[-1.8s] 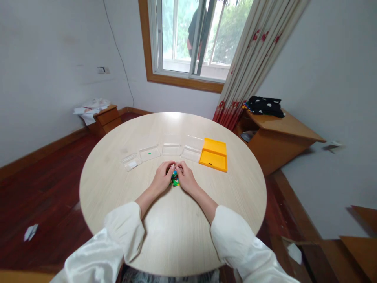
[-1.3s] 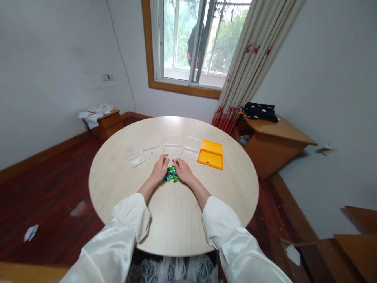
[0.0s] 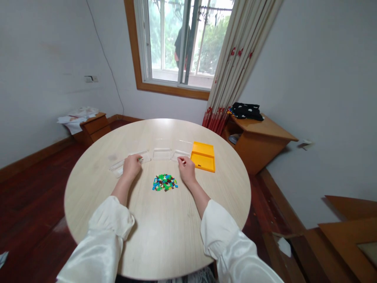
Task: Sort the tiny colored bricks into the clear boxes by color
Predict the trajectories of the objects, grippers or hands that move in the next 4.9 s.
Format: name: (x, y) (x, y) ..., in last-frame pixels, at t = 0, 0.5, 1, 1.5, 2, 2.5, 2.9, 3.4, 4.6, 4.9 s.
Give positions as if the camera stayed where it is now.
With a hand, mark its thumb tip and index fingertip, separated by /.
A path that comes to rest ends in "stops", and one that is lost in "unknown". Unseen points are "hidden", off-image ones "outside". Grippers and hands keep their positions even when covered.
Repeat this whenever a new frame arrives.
tiny green brick: (140, 160) (138, 162) (135, 164) (152, 161) (168, 157) (185, 153) hidden hidden hidden hidden
small bright green brick: hidden hidden hidden hidden hidden hidden hidden hidden (167, 177) (167, 169)
left hand: (137, 161)/(142, 158) (134, 164)/(140, 160) (132, 163)/(135, 162) (134, 161)/(135, 162) (165, 163)/(166, 165) (149, 161)/(150, 165) (149, 162)/(151, 165) (154, 163)/(156, 164) (155, 163)/(158, 165) (161, 163)/(161, 166)
right hand: (179, 159)/(177, 159) (190, 155)/(185, 152) (188, 155)/(183, 153) (186, 155)/(182, 154) (166, 165)/(161, 162) (186, 155)/(183, 152) (170, 168)/(166, 168) (163, 177)/(161, 177) (167, 179)/(164, 178) (168, 171)/(166, 170)

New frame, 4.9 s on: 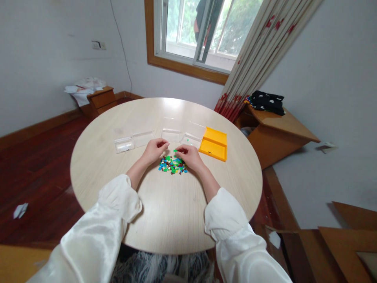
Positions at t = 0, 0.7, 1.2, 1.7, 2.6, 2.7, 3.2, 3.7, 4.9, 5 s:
small bright green brick: (176, 151) (173, 149) (197, 137) (194, 144) stops
small bright green brick: hidden hidden hidden hidden (177, 149) (177, 149) (176, 148) (175, 149) (197, 146) (197, 146)
left hand: (169, 144)/(168, 147) (175, 149)/(173, 151) (166, 142)/(166, 147) (166, 142)/(165, 147) (177, 151)/(175, 150) (177, 152)/(174, 150) (176, 150)/(173, 149) (176, 150)/(173, 150) (166, 138)/(166, 139) (168, 139)/(167, 141)
right hand: (176, 153)/(174, 152) (174, 151)/(172, 150) (198, 139)/(196, 135) (180, 157)/(179, 156) (177, 151)/(180, 151) (176, 151)/(180, 151) (177, 150)/(179, 148) (176, 151)/(175, 149) (177, 157)/(178, 158) (177, 156)/(178, 157)

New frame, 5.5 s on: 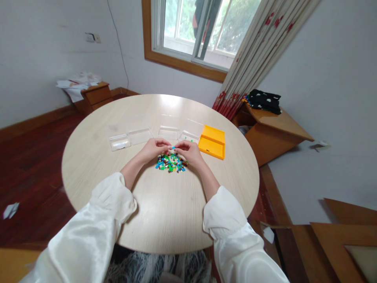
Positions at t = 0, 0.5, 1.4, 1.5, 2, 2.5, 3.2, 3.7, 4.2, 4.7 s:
small light blue brick: (173, 148) (172, 148) (173, 140) (173, 140) (168, 140) stops
tiny green brick: hidden hidden hidden hidden hidden hidden (172, 152) (178, 142) (190, 138) (190, 138)
left hand: (173, 148)/(170, 148) (173, 150)/(170, 149) (162, 145)/(165, 144) (162, 146)/(165, 145) (160, 145)/(163, 148) (163, 146)/(167, 146) (168, 153)/(170, 154) (172, 157)/(173, 157) (169, 156)/(171, 158) (169, 154)/(170, 156)
right hand: (174, 150)/(175, 149) (172, 150)/(172, 149) (175, 147)/(171, 142) (175, 146)/(172, 140) (174, 149)/(171, 140) (175, 156)/(168, 156) (173, 152)/(172, 152) (179, 142)/(177, 141) (195, 135)/(194, 131) (178, 147)/(175, 146)

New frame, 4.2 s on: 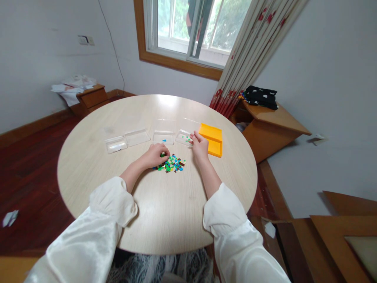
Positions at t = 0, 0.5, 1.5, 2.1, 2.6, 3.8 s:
left hand: (167, 156)/(169, 159) (166, 155)/(168, 157) (163, 157)/(166, 156) (163, 155)/(166, 156) (167, 155)/(168, 156) (170, 146)/(168, 146)
right hand: (192, 135)/(191, 130) (175, 147)/(172, 147) (175, 157)/(169, 158) (176, 144)/(173, 137) (174, 143)/(176, 135) (183, 138)/(181, 133)

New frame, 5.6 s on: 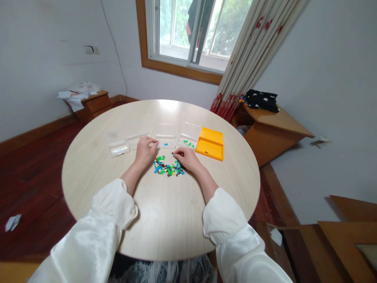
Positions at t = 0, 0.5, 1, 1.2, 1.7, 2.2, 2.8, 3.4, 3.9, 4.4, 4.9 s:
tiny dark brown brick: (173, 153) (172, 153) (172, 153) (172, 153) (177, 147) (196, 148) (219, 149) stops
left hand: (157, 143)/(158, 144) (171, 153)/(172, 154) (159, 144)/(159, 146) (158, 144)/(158, 146) (158, 143)/(159, 145) (158, 143)/(157, 145) (160, 144)/(158, 149) stops
right hand: (175, 156)/(173, 156) (173, 153)/(174, 152) (175, 155)/(169, 155) (174, 155)/(169, 155) (179, 143)/(177, 144) (207, 132)/(204, 137) (185, 140)/(187, 144) (175, 163)/(174, 162) (175, 152)/(176, 152) (181, 145)/(182, 143) (192, 142)/(190, 139)

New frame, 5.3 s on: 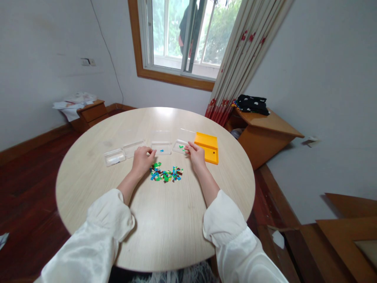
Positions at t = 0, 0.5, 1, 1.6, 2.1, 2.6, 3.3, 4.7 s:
right hand: (187, 146)/(187, 143) (171, 160)/(166, 160) (165, 167)/(157, 170) (164, 166)/(160, 169) (165, 165)/(161, 169) (170, 161)/(167, 165) (173, 162)/(170, 163) (175, 158)/(166, 152)

